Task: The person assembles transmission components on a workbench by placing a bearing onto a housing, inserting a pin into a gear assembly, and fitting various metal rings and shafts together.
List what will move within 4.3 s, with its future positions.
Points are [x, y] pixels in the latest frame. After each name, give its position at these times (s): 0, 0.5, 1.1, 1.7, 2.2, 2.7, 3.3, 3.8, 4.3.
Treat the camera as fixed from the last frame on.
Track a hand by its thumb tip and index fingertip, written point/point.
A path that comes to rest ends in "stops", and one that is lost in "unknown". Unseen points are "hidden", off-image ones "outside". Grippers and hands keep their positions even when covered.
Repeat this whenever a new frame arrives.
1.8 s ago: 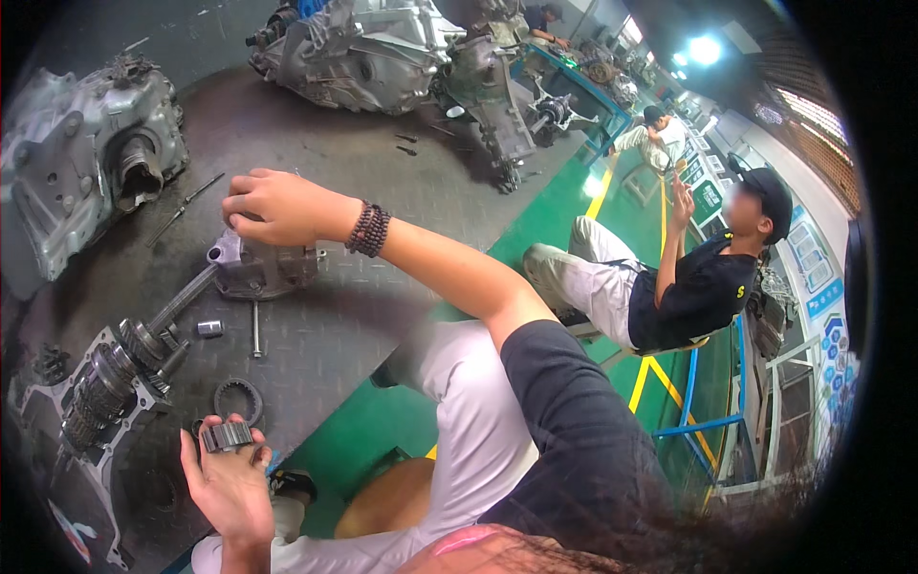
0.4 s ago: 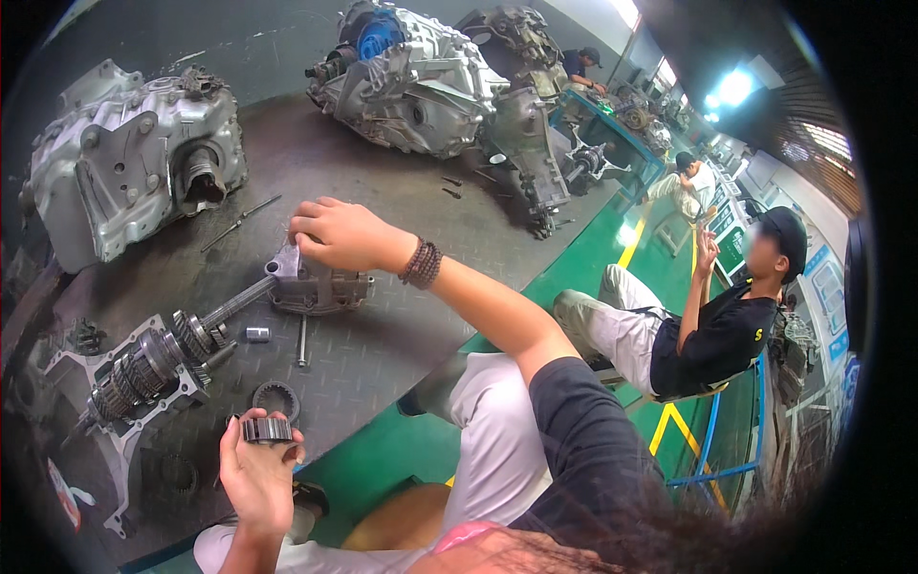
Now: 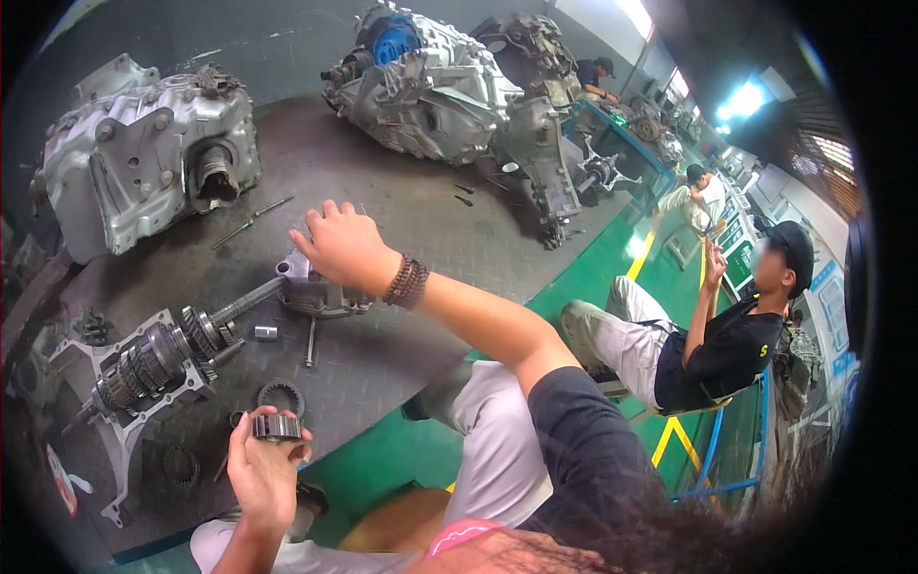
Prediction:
left hand: [237, 411]/[269, 406] [237, 410]/[267, 407] [236, 418]/[265, 409] [230, 421]/[255, 411] stops
right hand: [299, 233]/[317, 221] [307, 232]/[315, 219] [309, 233]/[315, 224] [305, 241]/[304, 230] [297, 234]/[313, 220] [305, 233]/[299, 232] [304, 231]/[311, 227] [302, 236]/[303, 228] [312, 241]/[322, 234]

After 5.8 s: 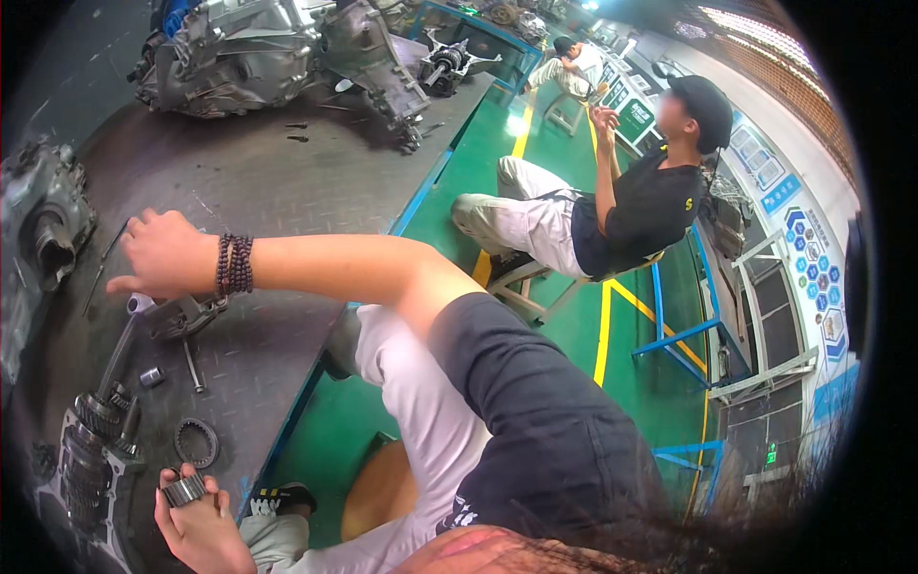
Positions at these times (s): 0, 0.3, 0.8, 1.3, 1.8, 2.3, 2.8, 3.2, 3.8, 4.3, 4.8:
thin brass synchronizer ring: hidden hidden hidden hidden hidden hidden [147, 244] [151, 242] [160, 240] [173, 225] [182, 219]
right hand: [116, 292]/[143, 247] [118, 301]/[137, 246] [124, 302]/[134, 255] [120, 293]/[144, 240] [124, 293]/[140, 247] [122, 299]/[143, 248] [128, 262]/[140, 235] [136, 282]/[145, 235] [141, 285]/[140, 229] [166, 254]/[150, 205] [189, 244]/[164, 196]

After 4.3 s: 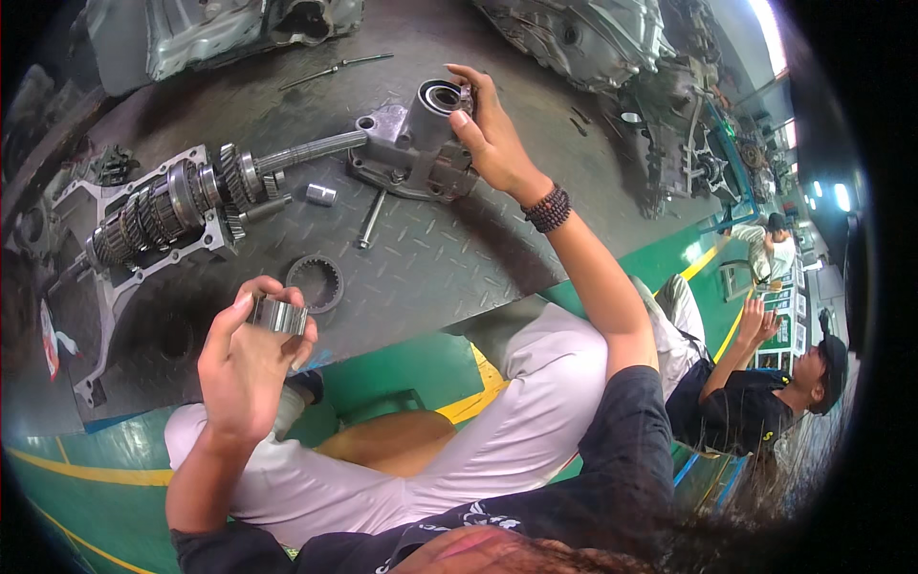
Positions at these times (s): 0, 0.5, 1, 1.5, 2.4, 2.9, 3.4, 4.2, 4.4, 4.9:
splined steel gear hub: [280, 316] [289, 311] [283, 311] [273, 311] hidden [387, 448] [341, 401] [128, 412] [304, 393] [108, 417]
thin brass synchronizer ring: [466, 100] [479, 104] [525, 82] [506, 87] [386, 165] [334, 301] [362, 255] [368, 248] stops
right hand: [444, 116]/[454, 65] [467, 127]/[477, 72] [506, 95]/[532, 52] [491, 100]/[527, 62] [354, 216]/[371, 109] [319, 323]/[319, 263] [335, 265]/[347, 216] [343, 255]/[357, 209] stops

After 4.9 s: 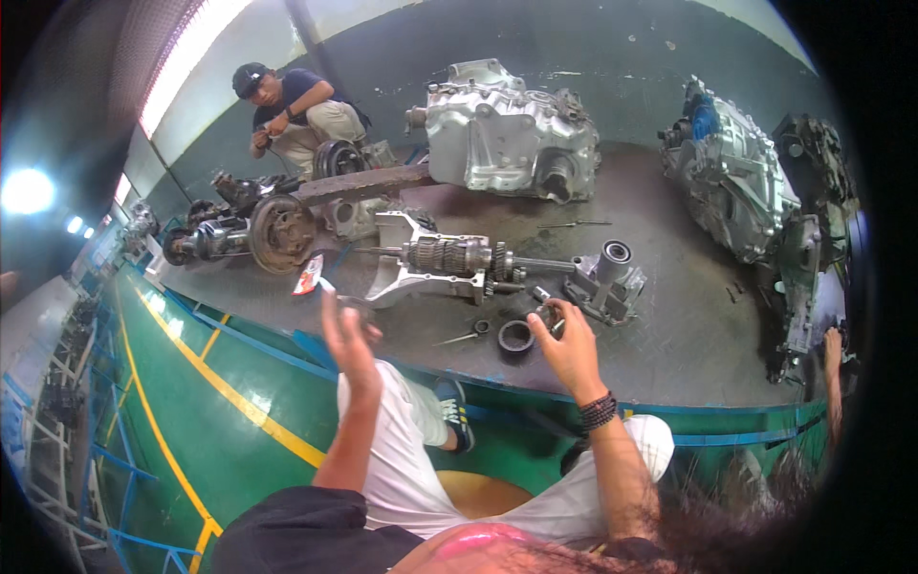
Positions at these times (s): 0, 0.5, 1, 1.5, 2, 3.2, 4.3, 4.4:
splined steel gear hub: [353, 314] [474, 455] [314, 241] [511, 389] [385, 239] [522, 446] [491, 305] [498, 313]
thin brass synchronizer ring: [549, 320] [554, 316] [589, 293] [584, 303] [588, 300] [599, 282] [521, 330] [515, 325]
left hand: [347, 307]/[329, 287] [469, 440]/[480, 430] [303, 238]/[316, 207] [508, 372]/[521, 379] [375, 235]/[377, 204] [521, 441]/[530, 425] [484, 296]/[497, 295] [487, 298]/[503, 302]
right hand: [533, 315]/[550, 302] [537, 311]/[556, 292] [573, 284]/[597, 277] [569, 290]/[589, 282] [574, 286]/[587, 281] [584, 274]/[594, 267] [510, 337]/[524, 290] [504, 342]/[515, 294]

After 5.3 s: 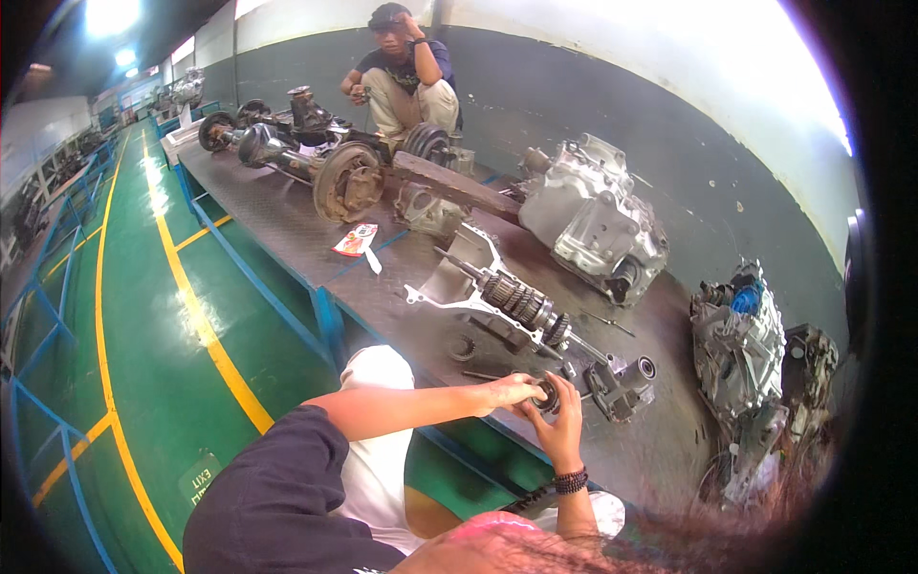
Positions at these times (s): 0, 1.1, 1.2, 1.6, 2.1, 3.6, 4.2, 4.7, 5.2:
splined steel gear hub: [542, 393] [529, 392] [527, 391] [535, 397] [568, 394] [647, 369] [649, 384] stops
thin brass synchronizer ring: [551, 397] [538, 398] [536, 398] [529, 400] [537, 387] [539, 367] [537, 364] [537, 360] [538, 356]
left hand: [548, 390]/[539, 381] [533, 392]/[530, 377] [530, 388]/[529, 374] [530, 396]/[528, 383] [541, 376]/[549, 383] [540, 345]/[556, 351] [538, 342]/[553, 349] [537, 339]/[553, 345] [537, 334]/[553, 341]
right hand: [527, 402]/[551, 372] [517, 405]/[543, 370] [514, 406]/[540, 371] [518, 409]/[539, 375] [545, 405]/[573, 364] [629, 366]/[650, 365] [631, 386]/[648, 376] [637, 397]/[648, 409] [560, 416]/[569, 432]

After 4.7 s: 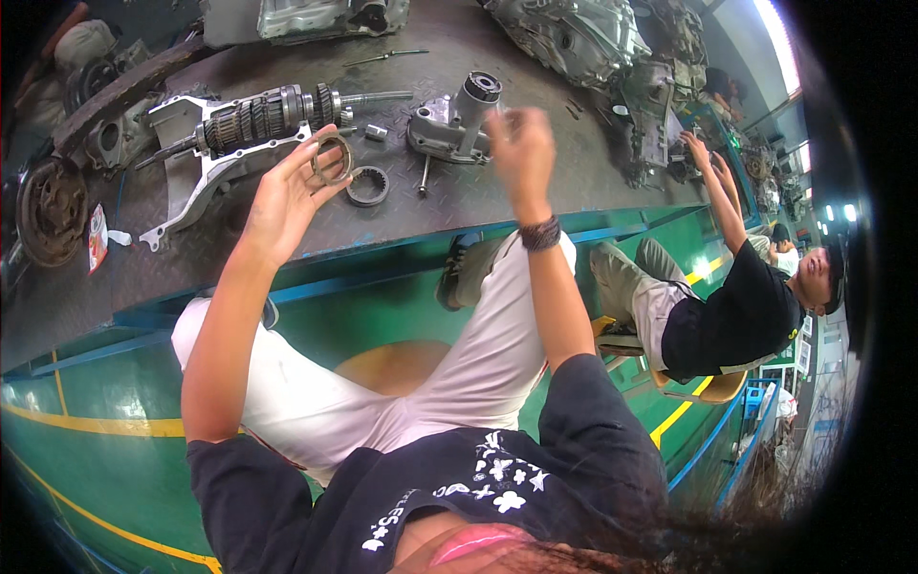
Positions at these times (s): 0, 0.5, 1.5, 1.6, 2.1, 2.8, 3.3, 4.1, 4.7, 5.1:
thin brass synchronizer ring: [330, 158] [328, 152] [319, 155] [310, 159] [319, 151] [274, 148] [268, 153] [288, 155] stops
long steel bolt: [426, 175] [427, 168] hidden hidden [370, 170] [421, 120] [499, 90] [504, 67] [486, 76] [486, 80]
left hand: [309, 140]/[336, 127] [304, 135]/[332, 123] [298, 137]/[326, 124] [292, 139]/[320, 125] [297, 133]/[324, 120] [251, 134]/[279, 112] [240, 141]/[271, 118] [259, 139]/[288, 118] stops
right hand: [483, 111]/[505, 115] [412, 179]/[435, 186] [415, 156]/[394, 156] [402, 158]/[380, 158] [369, 160]/[347, 171] [425, 132]/[408, 131] [488, 82]/[480, 78] [507, 47]/[508, 41] [489, 75]/[493, 66] [491, 86]/[489, 73]

